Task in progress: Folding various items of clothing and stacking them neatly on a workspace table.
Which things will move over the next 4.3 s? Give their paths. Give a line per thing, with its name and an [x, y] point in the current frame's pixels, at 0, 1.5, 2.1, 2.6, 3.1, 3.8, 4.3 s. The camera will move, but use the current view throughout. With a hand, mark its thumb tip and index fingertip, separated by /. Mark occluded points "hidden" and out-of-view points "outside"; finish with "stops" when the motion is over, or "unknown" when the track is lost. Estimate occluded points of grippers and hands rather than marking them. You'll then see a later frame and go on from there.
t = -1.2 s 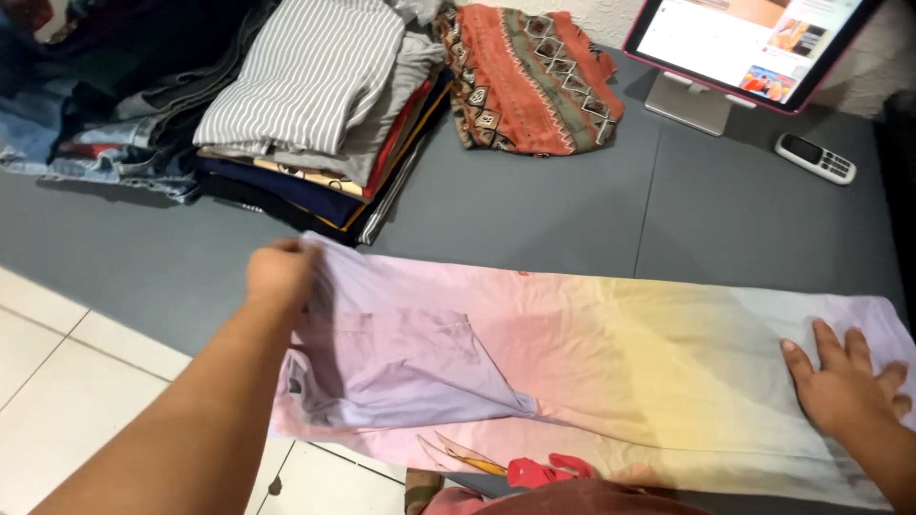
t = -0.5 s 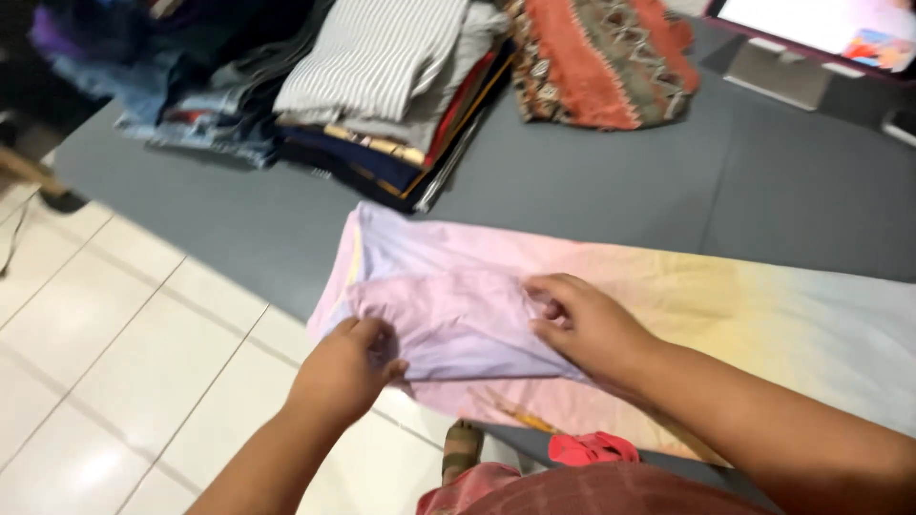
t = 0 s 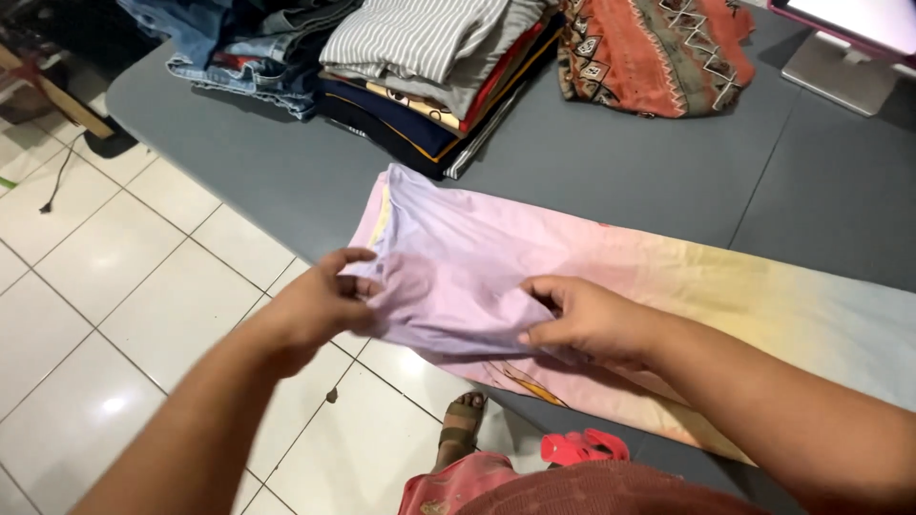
pastel rainbow T-shirt: [630, 308] [635, 311] [658, 347] [688, 356] [717, 339] [687, 292] [640, 298]
left hand: [374, 318]/[371, 263] [389, 283]/[394, 225] [534, 335]/[545, 275] [575, 331]/[583, 266] [634, 324]/[633, 259] [691, 229]/[732, 255] [526, 230]/[542, 248]
right hand: [524, 337]/[506, 306] [564, 280]/[576, 230] outside outside outside [843, 333]/[770, 270] [788, 309]/[769, 288]

